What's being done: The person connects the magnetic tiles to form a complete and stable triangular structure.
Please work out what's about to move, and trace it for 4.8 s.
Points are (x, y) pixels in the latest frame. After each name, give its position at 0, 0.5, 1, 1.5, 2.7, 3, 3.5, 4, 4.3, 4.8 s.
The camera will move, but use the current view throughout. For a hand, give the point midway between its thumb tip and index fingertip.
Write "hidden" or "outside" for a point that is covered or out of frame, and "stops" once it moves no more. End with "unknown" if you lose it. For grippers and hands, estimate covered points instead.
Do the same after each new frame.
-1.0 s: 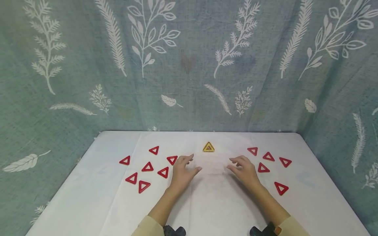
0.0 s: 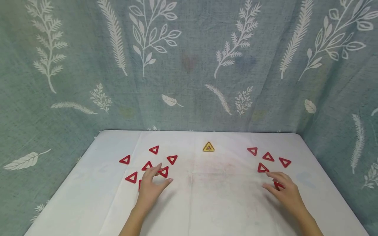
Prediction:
red and yellow triangular magnetic tile: (141, 185) (141, 185) (144, 185) (146, 187) (157, 191) (160, 191) (168, 189) (177, 189) (181, 190) (187, 189)
red and yellow triangular magnetic tile: (279, 186) (279, 186) (280, 188) (280, 189) (264, 189) (259, 189) (251, 189) (245, 189) (239, 189) (233, 190)
left hand: (160, 171) (138, 178) (136, 183) (139, 186) (151, 189) (154, 189) (162, 187) (171, 188) (175, 188) (181, 188)
right hand: (257, 179) (269, 186) (270, 189) (272, 189) (258, 189) (252, 188) (244, 187) (238, 188) (232, 189) (226, 190)

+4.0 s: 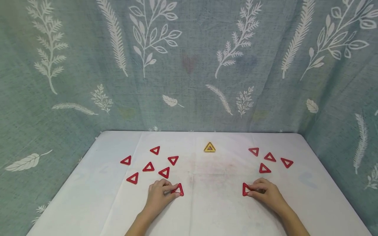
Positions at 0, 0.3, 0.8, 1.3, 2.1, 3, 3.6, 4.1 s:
red and yellow triangular magnetic tile: (178, 190) (183, 190) (188, 190) (194, 190) (205, 189) (209, 189) stops
red and yellow triangular magnetic tile: (247, 189) (241, 190) (235, 191) (229, 190) (222, 190) (219, 189) stops
left hand: (172, 188) (176, 189) (182, 189) (188, 188) (199, 187) (202, 187) (202, 187) (197, 186)
right hand: (240, 189) (233, 190) (228, 190) (222, 190) (215, 189) (212, 188) stops

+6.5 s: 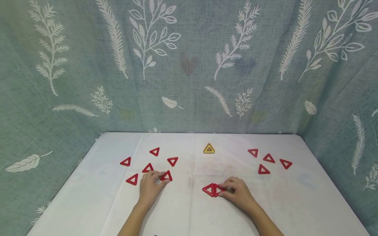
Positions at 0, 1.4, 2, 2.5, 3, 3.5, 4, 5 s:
red and yellow triangular magnetic tile: (167, 176) (179, 184) (187, 189) (193, 192) (197, 194) (202, 194) stops
left hand: (160, 176) (172, 183) (180, 188) (186, 192) (190, 194) (195, 194) (196, 194) (179, 176)

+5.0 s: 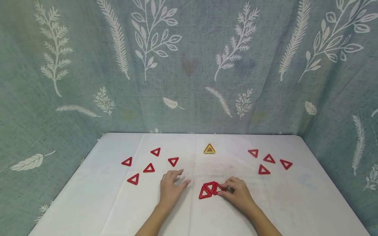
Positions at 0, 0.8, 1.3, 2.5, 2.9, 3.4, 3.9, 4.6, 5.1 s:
red and yellow triangular magnetic tile: (204, 193) (204, 193) (204, 194) (205, 194) (205, 195) (205, 195) (205, 195) (207, 199) (211, 199)
red and yellow triangular magnetic tile: (173, 161) (173, 161) (174, 161) (187, 165) (192, 168) (199, 173) (204, 179) (206, 183) (205, 184)
left hand: (180, 175) (165, 160) (166, 161) (180, 166) (185, 168) (192, 173) (197, 179) (199, 183) (199, 184)

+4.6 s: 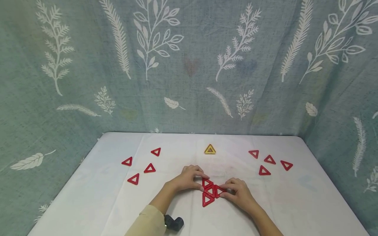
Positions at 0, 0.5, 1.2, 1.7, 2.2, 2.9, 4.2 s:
right hand: (212, 190) (213, 188) (215, 187) (214, 185) (212, 185) (209, 187) (208, 182)

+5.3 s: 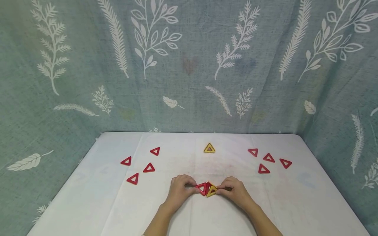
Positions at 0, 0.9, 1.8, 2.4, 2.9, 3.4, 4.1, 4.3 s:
red and yellow triangular magnetic tile: (208, 187) (210, 190) (210, 185) (210, 174) (209, 167) (209, 160) stops
red and yellow triangular magnetic tile: (213, 191) (211, 190) (210, 185) (210, 174) (210, 166) (209, 160) stops
red and yellow triangular magnetic tile: (202, 189) (208, 188) (208, 182) (207, 172) (207, 165) (207, 159) stops
red and yellow triangular magnetic tile: (211, 186) (213, 186) (212, 181) (212, 171) (212, 164) (211, 158) stops
left hand: (192, 187) (199, 187) (198, 184) (198, 173) (198, 166) (197, 159) stops
right hand: (209, 189) (209, 190) (208, 186) (207, 175) (206, 168) (206, 162) (207, 159) (209, 159)

